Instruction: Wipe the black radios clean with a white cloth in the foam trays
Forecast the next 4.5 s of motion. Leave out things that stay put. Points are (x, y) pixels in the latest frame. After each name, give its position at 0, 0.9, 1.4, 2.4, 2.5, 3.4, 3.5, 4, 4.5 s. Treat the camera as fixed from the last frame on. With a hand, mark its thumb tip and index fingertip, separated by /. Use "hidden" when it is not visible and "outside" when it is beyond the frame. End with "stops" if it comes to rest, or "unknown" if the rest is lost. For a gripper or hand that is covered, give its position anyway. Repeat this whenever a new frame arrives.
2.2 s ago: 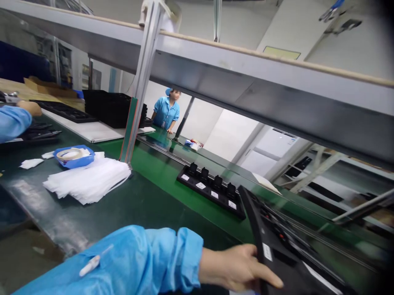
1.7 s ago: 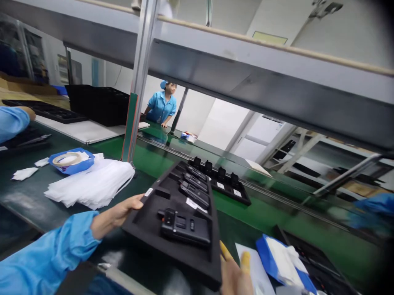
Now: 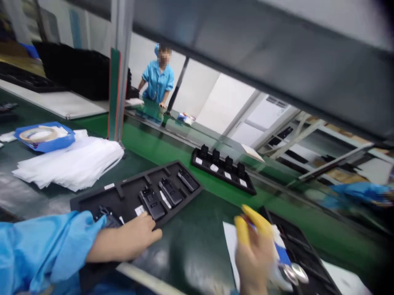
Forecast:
black foam tray: (139, 205) (175, 197) stops
black radio: (110, 219) (140, 183) stops
black radio: (151, 203) (171, 198) (174, 192) stops
black radio: (171, 192) (185, 213) (182, 214) (185, 201) (183, 199) (177, 198) (178, 199) (181, 202) (186, 213)
black radio: (188, 180) (213, 232) (211, 230) (207, 217) (205, 215) (204, 226) (206, 226) (208, 226) (199, 234)
left hand: (147, 240)/(151, 243) (134, 210)/(147, 220) (177, 218)/(170, 211) (185, 201)/(188, 194) (182, 200)/(187, 193) (175, 194)/(181, 197) (174, 193)/(180, 194) (180, 208)/(184, 192) (189, 241)/(184, 194)

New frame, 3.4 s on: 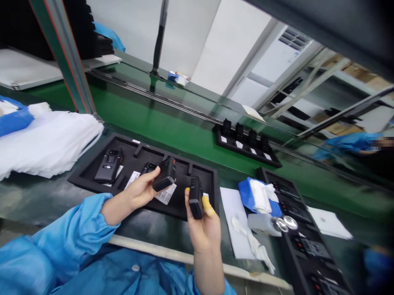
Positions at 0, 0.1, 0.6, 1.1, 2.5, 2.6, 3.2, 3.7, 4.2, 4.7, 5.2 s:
black radio: (109, 166) (109, 166) (109, 166) (109, 166) (109, 166) (109, 166) (106, 169) (110, 166) (104, 153) (103, 172) (107, 169)
black radio: (148, 170) (148, 170) (148, 170) (148, 170) (148, 170) (148, 170) (148, 170) (115, 172) (121, 166) (125, 176) (126, 169)
black radio: (165, 174) (166, 174) (167, 179) (175, 188) (180, 161) (183, 162) (180, 169) stops
black radio: (196, 197) (198, 197) (200, 197) (191, 205) (203, 175) (204, 173) (202, 180) stops
left hand: (162, 169)/(169, 171) (161, 168)/(168, 168) (166, 186)/(172, 165) (179, 216)/(173, 168) (187, 157)/(181, 156) (188, 159)/(184, 158) (116, 167)/(106, 159) (118, 175)/(110, 154) (116, 168)/(110, 156) (108, 178)/(125, 170) (107, 172)/(120, 169)
right hand: (205, 196)/(200, 191) (207, 193)/(203, 188) (206, 198)/(196, 195) (194, 202)/(184, 204) unknown

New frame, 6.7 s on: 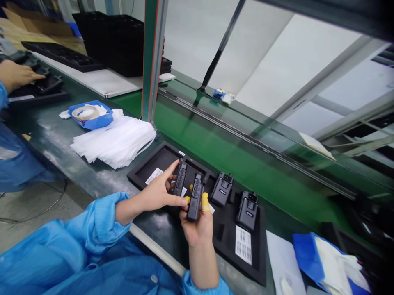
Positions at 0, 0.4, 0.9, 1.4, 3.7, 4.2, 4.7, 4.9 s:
black radio: (179, 179) (178, 178) (170, 185) (162, 174) hidden hidden (175, 153) (175, 153)
black radio: (195, 197) (195, 197) (204, 199) (199, 191) hidden hidden (192, 187) (193, 187)
small white cloth: hidden hidden hidden hidden outside outside (248, 230) (199, 196)
left hand: (187, 203)/(178, 160) (185, 201)/(175, 160) (171, 191)/(180, 176) (171, 178)/(172, 169) unknown
right hand: (203, 190)/(193, 194) (203, 190)/(192, 195) (188, 207)/(199, 196) (207, 186)/(196, 185) outside outside unknown

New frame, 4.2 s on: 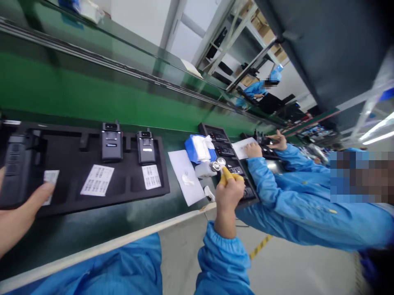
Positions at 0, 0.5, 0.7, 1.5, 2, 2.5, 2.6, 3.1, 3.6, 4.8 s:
black radio: hidden (38, 190) (39, 189) (40, 183) (40, 183) (29, 187) (30, 187) (33, 154) (48, 155) (48, 155)
small white cloth: (222, 170) (127, 187) (28, 204) (23, 199) (14, 213) (61, 224) (65, 225) (112, 197) (119, 194) (223, 162)

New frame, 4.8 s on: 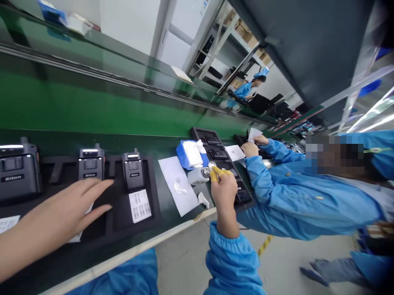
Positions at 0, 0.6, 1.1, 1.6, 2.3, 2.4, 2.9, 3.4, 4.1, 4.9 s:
black radio: (133, 170) (133, 170) (132, 166) (127, 180) (127, 221) (127, 223) (127, 223) (129, 220) (126, 218) (125, 222)
small white cloth: (212, 168) (215, 167) (215, 168) (208, 174) (137, 205) (129, 214) (125, 212) (138, 203) (143, 205) (133, 209)
right hand: (215, 173)/(213, 169) (218, 171)/(215, 168) (220, 174)/(219, 168) (210, 180)/(206, 180) (150, 222)/(136, 213) (145, 229)/(129, 221) (142, 232)/(129, 230) (146, 222)/(138, 222) (149, 224)/(145, 237) (139, 230)/(134, 240)

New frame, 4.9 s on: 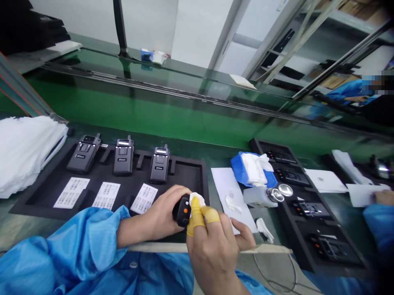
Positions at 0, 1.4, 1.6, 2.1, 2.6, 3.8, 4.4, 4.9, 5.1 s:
black radio: (160, 164) (160, 164) (160, 164) (160, 164) (164, 163) (141, 199) stops
black radio: (183, 210) (185, 210) (181, 199) (193, 165) (191, 168) stops
small white cloth: (196, 200) (214, 216) (212, 217) (231, 212) (280, 193) (145, 189) (144, 187) (159, 181) (143, 185)
left hand: (188, 220)/(193, 201) (183, 218)/(196, 199) (183, 211)/(190, 182) (207, 160)/(192, 137) (178, 161)/(169, 135) (141, 212)/(149, 182) stops
right hand: (201, 220)/(195, 227) (220, 229)/(215, 220) (218, 230)/(214, 222) (241, 226)/(233, 212) (285, 207)/(277, 204) (162, 203)/(148, 202) (159, 200)/(146, 199) (166, 196)/(162, 204) (161, 197)/(146, 192)

